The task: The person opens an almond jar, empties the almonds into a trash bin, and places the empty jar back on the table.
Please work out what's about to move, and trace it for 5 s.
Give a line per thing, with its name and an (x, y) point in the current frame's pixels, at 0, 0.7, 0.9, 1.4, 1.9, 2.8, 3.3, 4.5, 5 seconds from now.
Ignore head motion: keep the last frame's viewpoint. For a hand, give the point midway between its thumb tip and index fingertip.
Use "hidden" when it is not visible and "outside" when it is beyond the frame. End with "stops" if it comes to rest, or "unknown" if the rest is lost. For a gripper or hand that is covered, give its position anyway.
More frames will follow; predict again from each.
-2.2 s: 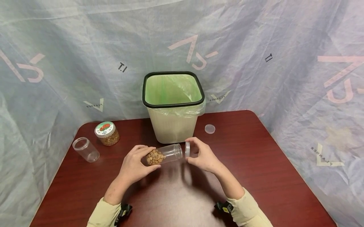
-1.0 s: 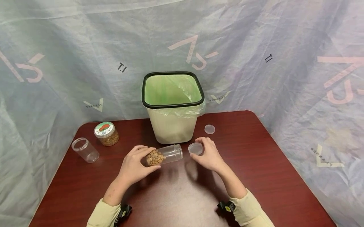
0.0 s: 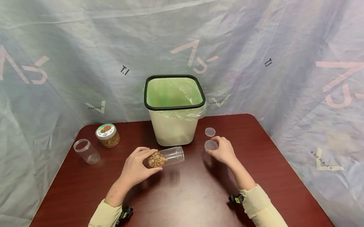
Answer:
clear round plastic lid: (211, 146) (220, 136) (221, 134) (222, 131) (221, 130) (221, 131) stops
right hand: (211, 145) (221, 136) (222, 134) (223, 131) (222, 129) (222, 130) (221, 131) (223, 129) (222, 116)

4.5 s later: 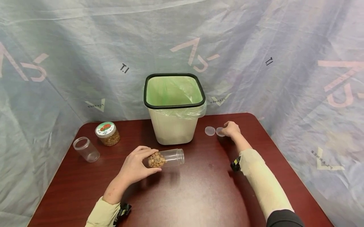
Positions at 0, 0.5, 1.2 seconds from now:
right hand: (223, 129) (222, 115) (214, 94)

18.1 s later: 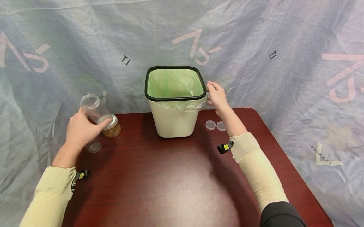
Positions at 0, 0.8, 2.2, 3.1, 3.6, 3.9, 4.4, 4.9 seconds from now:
tall clear plastic almond jar: (96, 110) (91, 129) (89, 149) (89, 153) stops
left hand: (103, 118) (96, 132) (93, 150) (94, 155) (94, 157) (89, 164) (93, 171) (115, 160)
right hand: (208, 82) (210, 98) (205, 116) (202, 124) (201, 126) (201, 126) (199, 126) (199, 128)

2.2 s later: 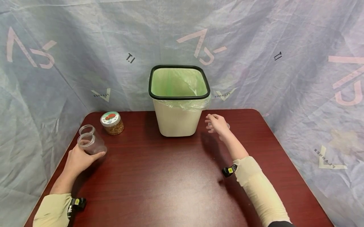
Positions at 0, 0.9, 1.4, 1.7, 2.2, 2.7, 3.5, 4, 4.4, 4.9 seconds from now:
left hand: (96, 147) (97, 152) (97, 154) (92, 161) (96, 168) (118, 157) (123, 136) (118, 129) (115, 127) (110, 122)
right hand: (208, 116) (205, 124) (204, 125) (203, 126) (202, 126) (201, 128) (192, 132) (187, 134) (185, 136) (184, 138)

